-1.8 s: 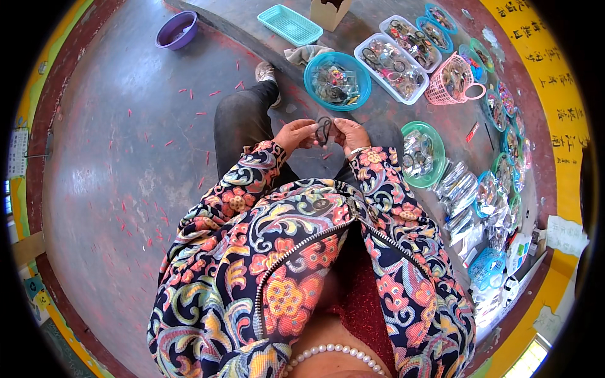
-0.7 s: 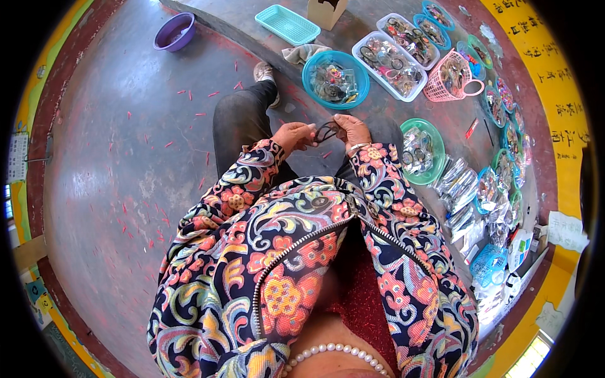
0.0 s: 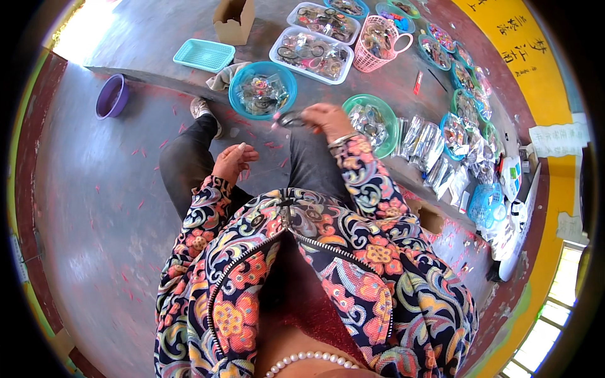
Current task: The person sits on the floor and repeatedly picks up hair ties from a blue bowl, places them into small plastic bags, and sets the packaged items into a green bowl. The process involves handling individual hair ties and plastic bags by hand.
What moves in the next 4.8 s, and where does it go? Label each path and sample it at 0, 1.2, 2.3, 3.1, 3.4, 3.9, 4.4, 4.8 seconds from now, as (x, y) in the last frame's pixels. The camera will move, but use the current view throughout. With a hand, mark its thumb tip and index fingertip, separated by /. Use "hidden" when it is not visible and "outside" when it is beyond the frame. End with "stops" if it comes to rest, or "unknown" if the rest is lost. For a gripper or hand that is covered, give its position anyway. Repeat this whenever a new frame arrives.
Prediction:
black hair ties with pink bead: (289, 119) (354, 120) hidden hidden hidden hidden hidden hidden
small bag of dark hair ties: hidden hidden (267, 106) (259, 127) (258, 136) (256, 147) (260, 146) (255, 145)
left hand: (242, 145)/(250, 149) (249, 149)/(253, 154) (260, 156)/(264, 161) (246, 142)/(254, 145) (254, 149)/(259, 150) (256, 152)/(257, 151) (256, 151)/(258, 148) (253, 153)/(254, 147)
right hand: (307, 113)/(305, 115) (354, 109)/(352, 107) (275, 102)/(268, 96) (269, 124)/(268, 125) (266, 142)/(266, 142) (262, 145)/(263, 143) (266, 140)/(265, 139) (265, 138)/(264, 137)

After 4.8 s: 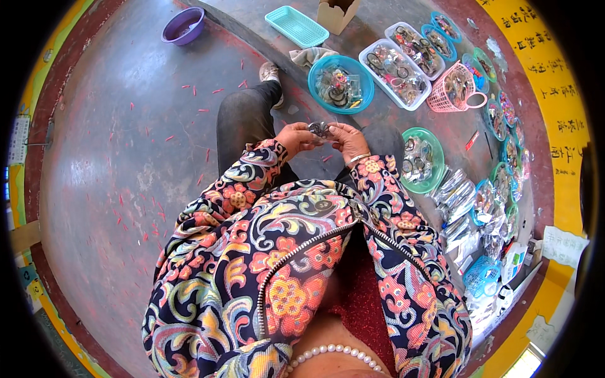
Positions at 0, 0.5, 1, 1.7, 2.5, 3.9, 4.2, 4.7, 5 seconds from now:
small bag of dark hair ties: (320, 130) (323, 134) (324, 136) (325, 147) (320, 144) (316, 144) (317, 143) (323, 149) (324, 149)
left hand: (315, 136)/(317, 131) (319, 137)/(318, 137) (314, 133)/(315, 134) (316, 135)/(316, 136) (316, 140)/(317, 132) (314, 139)/(317, 132) (315, 136)/(317, 133) (321, 141)/(323, 142) (320, 147)/(322, 145)
right hand: (333, 128)/(331, 126) (332, 132)/(330, 133) (334, 129)/(332, 128) (330, 131)/(328, 133) (329, 133)/(328, 132) (327, 138)/(325, 136) stops

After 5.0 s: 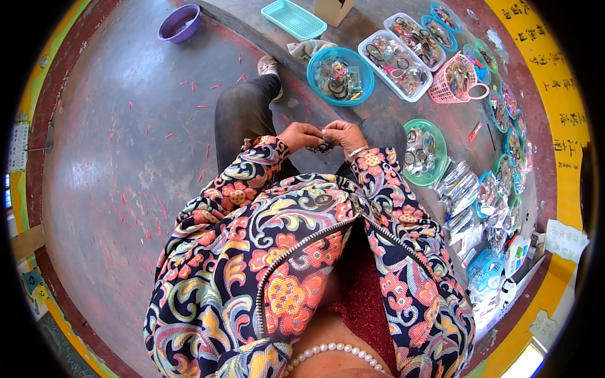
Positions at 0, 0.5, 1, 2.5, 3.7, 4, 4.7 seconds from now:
small bag of dark hair ties: (323, 143) (316, 137) (319, 137) (315, 134) (320, 129) stops
left hand: (320, 141)/(322, 139) (317, 130)/(317, 131) (318, 128)/(318, 130) (312, 121)/(312, 119) (309, 119)/(312, 119) (310, 119)/(313, 121) (306, 115)/(309, 117)

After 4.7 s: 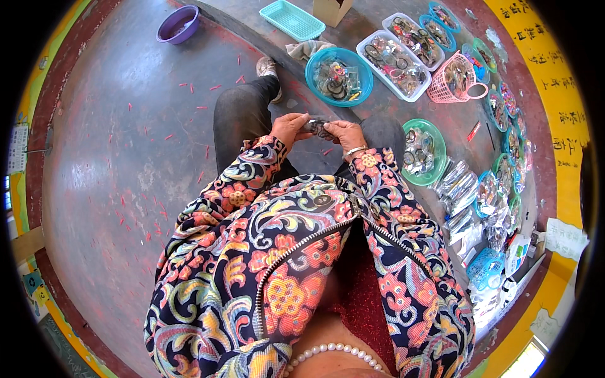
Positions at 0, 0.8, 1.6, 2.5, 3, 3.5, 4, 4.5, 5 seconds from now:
small bag of dark hair ties: (318, 128) (320, 133) (317, 126) (319, 131) (319, 128) (356, 112) (444, 159) (413, 166) (405, 159)
right hand: (327, 124)/(325, 127) (326, 128)/(325, 129) (324, 130)/(324, 130) (325, 129)/(324, 130) (324, 127)/(323, 129) (371, 118)/(367, 116) (441, 158)/(441, 159) (418, 171)/(419, 164) (407, 165)/(417, 155)

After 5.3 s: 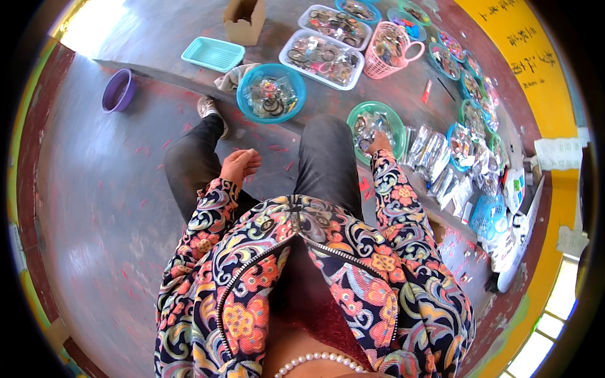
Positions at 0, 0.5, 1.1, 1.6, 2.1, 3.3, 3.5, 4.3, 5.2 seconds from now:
small clear plastic bag: hidden hidden (287, 89) (283, 90) (292, 96) (269, 149) stops
left hand: (252, 150)/(256, 154) (254, 149)/(258, 154) (265, 158)/(269, 163) (270, 163)/(275, 169) (268, 161)/(272, 166) (256, 147)/(264, 151) (257, 147)/(265, 152) (258, 148)/(266, 155) (255, 146)/(261, 152)
right hand: (372, 143)/(377, 131) (299, 93)/(296, 85) (292, 91)/(288, 84) (291, 91)/(286, 86) (296, 87)/(295, 85) (275, 138)/(273, 138) stops

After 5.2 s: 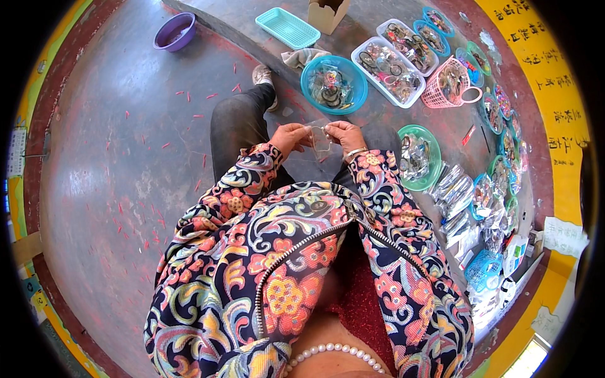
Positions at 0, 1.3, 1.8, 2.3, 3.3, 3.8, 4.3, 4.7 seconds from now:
small clear plastic bag: (320, 137) (317, 148) (317, 144) (317, 144) (316, 132) (317, 135) (306, 129) (300, 129)
left hand: (308, 127)/(311, 135) (311, 134)/(312, 137) (311, 133)/(314, 138) (310, 136)/(312, 141) (313, 141)/(315, 144) (315, 144)/(317, 146) (307, 128)/(307, 131) (305, 126)/(309, 127)
right hand: (327, 127)/(326, 128) (323, 133)/(322, 132) (327, 126)/(325, 127) (323, 131)/(321, 131) (325, 126)/(323, 127) (323, 129)/(321, 131) (319, 135)/(318, 136) (317, 139)/(316, 140)

